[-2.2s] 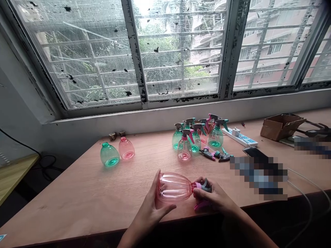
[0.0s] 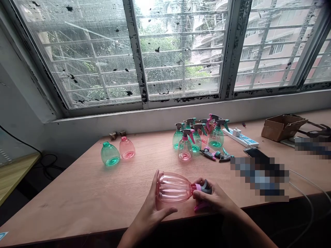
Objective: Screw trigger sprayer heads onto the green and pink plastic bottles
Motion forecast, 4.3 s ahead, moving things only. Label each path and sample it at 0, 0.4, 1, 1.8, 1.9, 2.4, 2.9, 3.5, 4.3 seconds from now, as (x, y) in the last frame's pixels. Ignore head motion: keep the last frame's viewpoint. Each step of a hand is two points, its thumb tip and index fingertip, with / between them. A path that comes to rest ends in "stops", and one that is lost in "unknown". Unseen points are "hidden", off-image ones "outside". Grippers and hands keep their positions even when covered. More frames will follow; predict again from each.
right hand: (194, 192)/(194, 189) (194, 191)/(194, 189) (194, 192)/(194, 189) (194, 192)/(194, 188) (193, 191)/(194, 188) (194, 190)/(194, 188) (195, 187)/(195, 188) stops

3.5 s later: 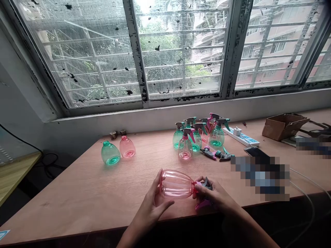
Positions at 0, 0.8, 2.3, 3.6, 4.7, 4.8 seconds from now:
pink plastic bottle: (177, 184) (177, 185) (179, 189) (173, 189) (159, 173) (162, 164)
pink and grey trigger sprayer head: (205, 186) (206, 186) (205, 189) (199, 184) (157, 154) (161, 146)
left hand: (173, 199)/(162, 170) (173, 200)/(163, 171) (172, 206)/(166, 175) (171, 204)/(160, 175) (161, 187)/(154, 170) (164, 176)/(158, 161)
right hand: (196, 186)/(196, 187) (195, 184)/(196, 189) (199, 179)/(193, 184) (199, 177)/(193, 183) (195, 185)/(190, 185) (195, 185)/(190, 187)

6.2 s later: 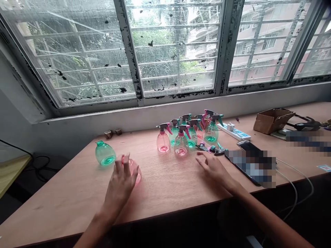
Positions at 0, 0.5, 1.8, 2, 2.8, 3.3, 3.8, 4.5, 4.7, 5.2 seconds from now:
pink plastic bottle: (132, 173) (154, 181) (167, 180) (167, 181) (169, 184) (170, 183) (170, 185) stops
pink and grey trigger sprayer head: (204, 147) (200, 157) (200, 174) (196, 175) (197, 181) stops
left hand: (137, 166)/(132, 153) (161, 182)/(146, 164) (164, 192)/(159, 170) (163, 193)/(160, 170) (168, 199)/(152, 166) (168, 199)/(154, 167) (168, 204)/(153, 170) (167, 202)/(154, 169) (168, 204)/(154, 170) (168, 204)/(155, 170)
right hand: (196, 160)/(195, 156) (199, 163)/(200, 155) (197, 182)/(193, 172) (190, 182)/(186, 173) (187, 186)/(187, 181) (188, 186)/(188, 183) stops

